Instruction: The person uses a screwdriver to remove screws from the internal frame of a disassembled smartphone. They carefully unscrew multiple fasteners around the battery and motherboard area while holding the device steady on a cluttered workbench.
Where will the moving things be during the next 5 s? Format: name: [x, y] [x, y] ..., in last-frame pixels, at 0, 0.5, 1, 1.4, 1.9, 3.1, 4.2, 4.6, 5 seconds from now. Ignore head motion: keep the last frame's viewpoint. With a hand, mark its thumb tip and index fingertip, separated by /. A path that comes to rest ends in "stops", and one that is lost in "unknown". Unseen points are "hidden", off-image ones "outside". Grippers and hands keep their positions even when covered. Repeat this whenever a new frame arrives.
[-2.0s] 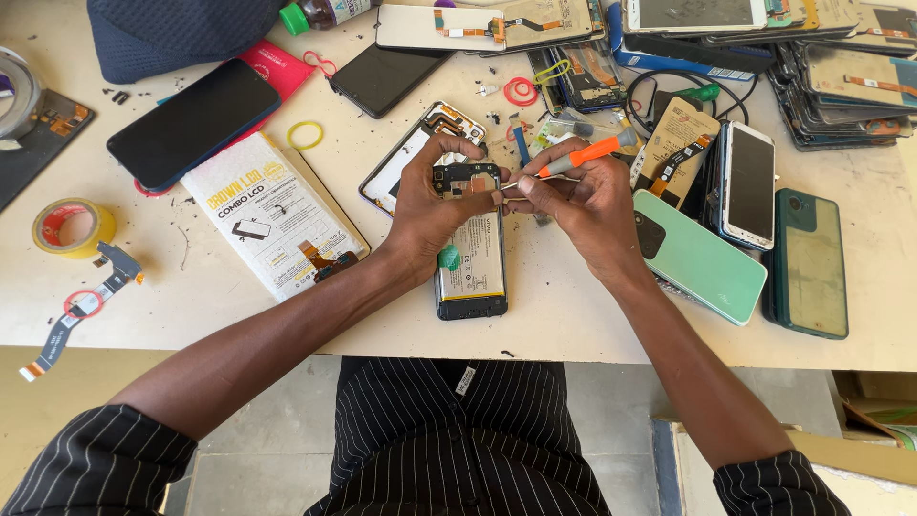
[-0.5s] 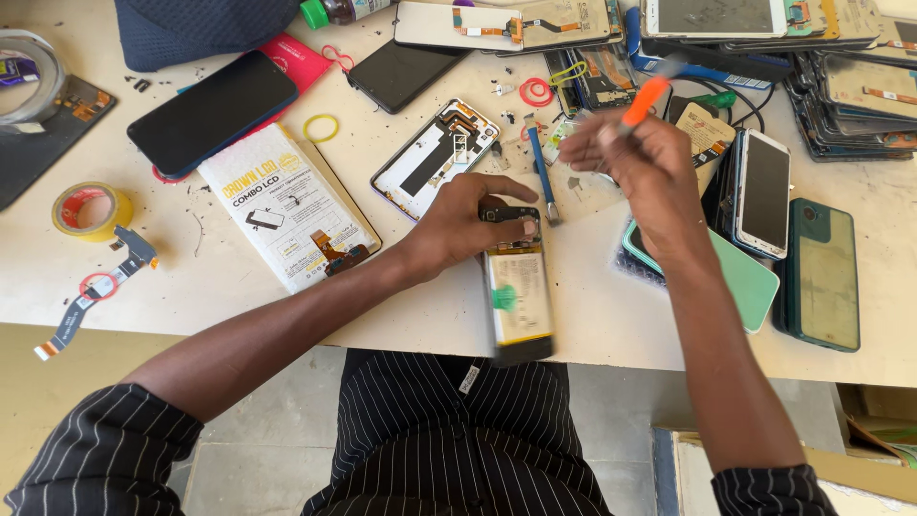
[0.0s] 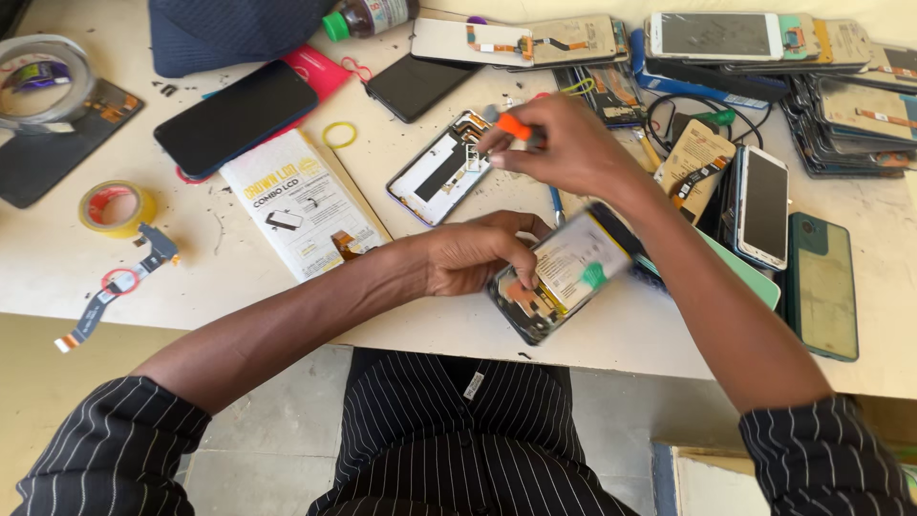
opened smartphone with exposed battery: [563, 272] [496, 262] [496, 263] [496, 262] [487, 212] [493, 227] [503, 244] [497, 252] [497, 249]
orange and grey screwdriver: [519, 129] [447, 121] [450, 121] [437, 124] [574, 118] [573, 162] [583, 155] [570, 171] [588, 159]
left hand: [528, 282]/[560, 250] [503, 264]/[521, 218] [505, 258]/[523, 227] [500, 247]/[529, 227] [479, 141]/[523, 158] [491, 156]/[539, 179] [487, 155]/[541, 183] [506, 171]/[533, 187] [493, 161]/[525, 175]
right hand: [490, 167]/[485, 147] [440, 156]/[445, 146] [446, 157]/[444, 145] [441, 158]/[451, 152] [541, 143]/[543, 137] [546, 182]/[549, 173] [552, 178]/[557, 174] [534, 191]/[540, 182] [548, 183]/[551, 173]

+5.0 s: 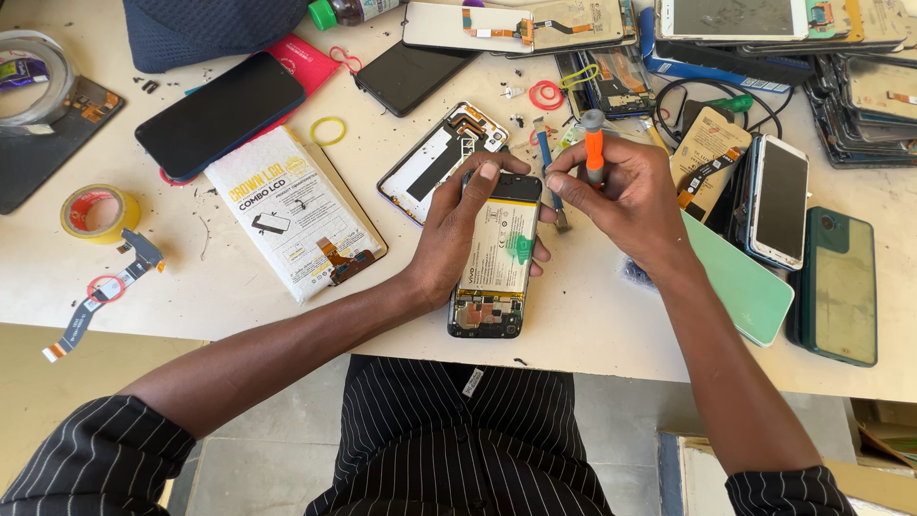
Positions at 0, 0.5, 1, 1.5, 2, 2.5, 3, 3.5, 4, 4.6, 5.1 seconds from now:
orange and grey screwdriver: [595, 155] [594, 161] [595, 161] [599, 134] [599, 154] [582, 157] [578, 158] [586, 167] [579, 159] [581, 164] [585, 171]
right hand: [551, 182]/[554, 170] [549, 187]/[550, 171] [548, 187]/[551, 173] [571, 159]/[562, 154] [593, 152]/[644, 107] [578, 158]/[614, 119] [562, 160]/[596, 110] [567, 161]/[577, 132] [567, 167]/[551, 114] [570, 159]/[559, 123] [558, 164]/[569, 108]

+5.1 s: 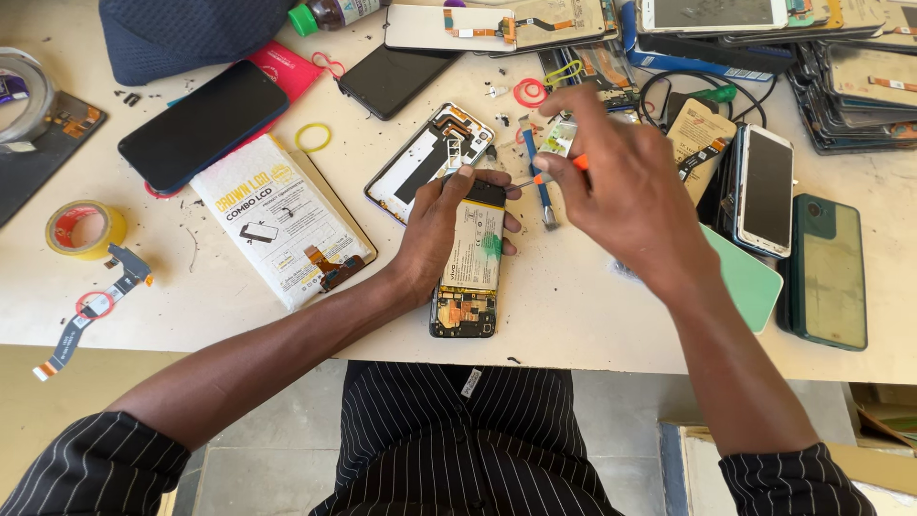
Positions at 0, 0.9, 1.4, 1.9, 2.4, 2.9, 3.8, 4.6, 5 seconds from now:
opened smartphone with exposed battery: [470, 258] [471, 256] [482, 280] [483, 279] [487, 277] [481, 271] stops
orange and grey screwdriver: [565, 168] [566, 169] [499, 130] [424, 124] [410, 122] [517, 152] [536, 183] stops
left hand: [469, 165]/[508, 186] [470, 162]/[509, 182] [520, 230]/[535, 217] [524, 242]/[534, 216] [523, 249]/[525, 203] [520, 238]/[525, 198] [516, 232]/[523, 199] [504, 201]/[518, 195] [508, 203]/[517, 196]
right hand: [538, 161]/[545, 105] [545, 173]/[545, 145] [485, 151]/[474, 131] [415, 159]/[422, 146] [411, 152]/[421, 123] [487, 171]/[499, 165] [501, 205]/[494, 181] [547, 177]/[535, 170] [541, 183]/[528, 170]

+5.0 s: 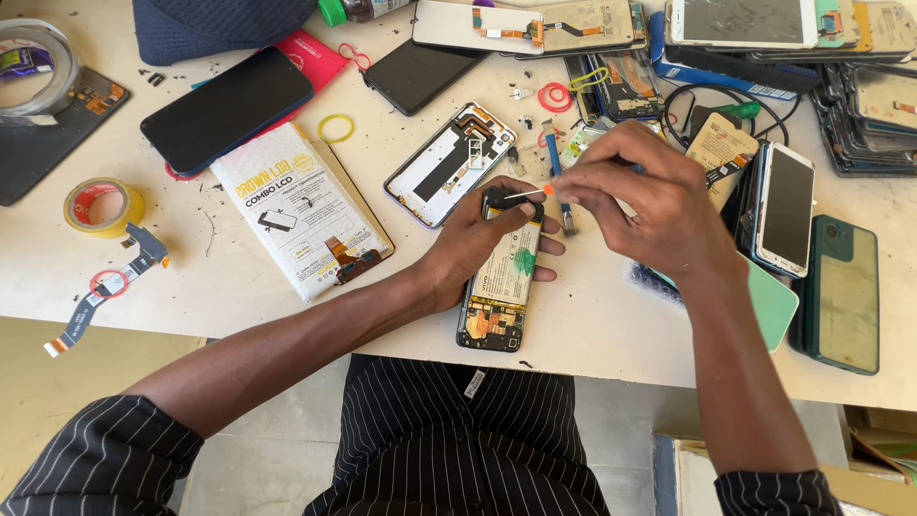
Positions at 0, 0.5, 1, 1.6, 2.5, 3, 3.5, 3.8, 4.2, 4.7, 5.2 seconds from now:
orange and grey screwdriver: [563, 185] [556, 168] [558, 171] [551, 169] [559, 177] [554, 175] [553, 172] [552, 176] [555, 186] [553, 185] [561, 189]
right hand: [568, 189]/[556, 175] [548, 177]/[540, 124] [537, 166]/[540, 117] [539, 171]/[531, 118] [531, 177]/[542, 113] [550, 177]/[552, 128] [550, 171]/[552, 139] [564, 168]/[555, 130] [554, 178]/[549, 132] [548, 161]/[562, 130] [539, 202]/[546, 180]

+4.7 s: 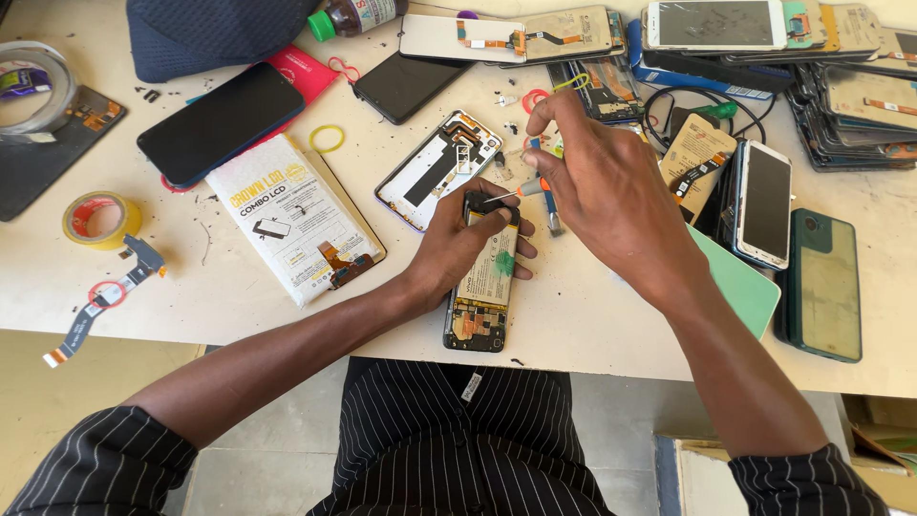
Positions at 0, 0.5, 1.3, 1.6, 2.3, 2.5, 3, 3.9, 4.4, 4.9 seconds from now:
opened smartphone with exposed battery: [481, 271] [484, 268] [482, 269] [483, 271] [484, 269] [485, 268] [486, 266] [486, 269] [478, 252] [478, 253]
orange and grey screwdriver: [539, 185] [548, 189] [460, 135] [438, 134] [422, 130] [454, 117] [525, 169] [533, 170] [529, 159] [529, 163]
left hand: [509, 213]/[514, 205] [511, 207]/[515, 201] [521, 231]/[533, 205] [520, 234]/[530, 204] [528, 246]/[537, 210] [524, 243]/[532, 202] [522, 241]/[525, 182] [527, 226]/[528, 186] [506, 213]/[482, 183] [509, 211]/[489, 184]
right hand: [534, 162]/[545, 132] [527, 202]/[532, 180] [456, 149]/[444, 131] [435, 166]/[438, 161] [420, 166]/[433, 128] [449, 144]/[462, 135] [491, 186]/[498, 174] [499, 189]/[490, 167] [540, 160]/[524, 145] [538, 173]/[517, 158]

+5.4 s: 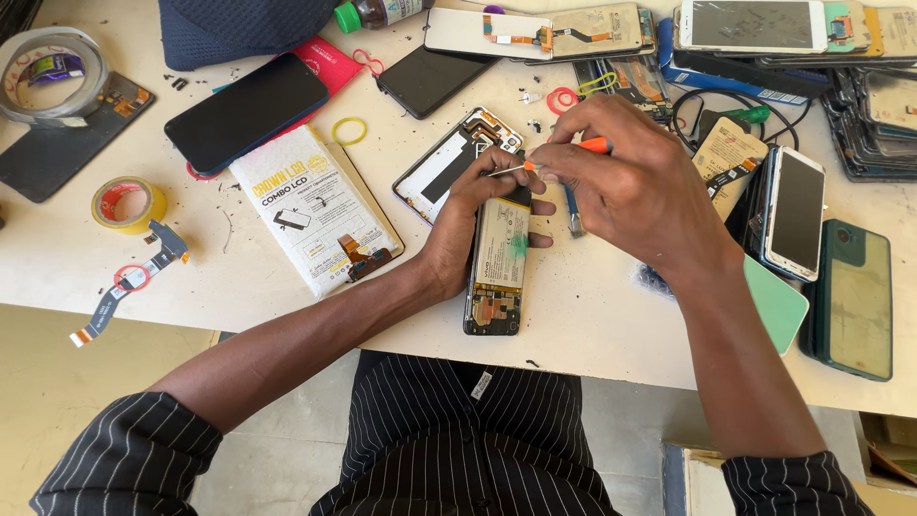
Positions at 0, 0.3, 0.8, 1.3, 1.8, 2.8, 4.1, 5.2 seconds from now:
opened smartphone with exposed battery: [497, 257] [497, 261] [499, 263] [498, 262] [497, 264] [502, 273] [511, 284] [508, 268]
orange and grey screwdriver: [553, 159] [553, 161] [558, 171] [559, 161] [559, 173] [599, 153] [444, 159] [565, 182]
left hand: [509, 181]/[520, 179] [518, 196]/[526, 179] [521, 201]/[528, 186] [521, 199]/[526, 186] [524, 203]/[534, 187] [541, 218]/[561, 190] [554, 254]/[572, 230] [541, 236]/[536, 194]
right hand: [570, 171]/[540, 159] [550, 179]/[528, 146] [547, 157]/[550, 121] [557, 167]/[547, 105] [550, 163]/[539, 108] [587, 150]/[577, 142] [458, 191]/[464, 164] [532, 199]/[540, 186]

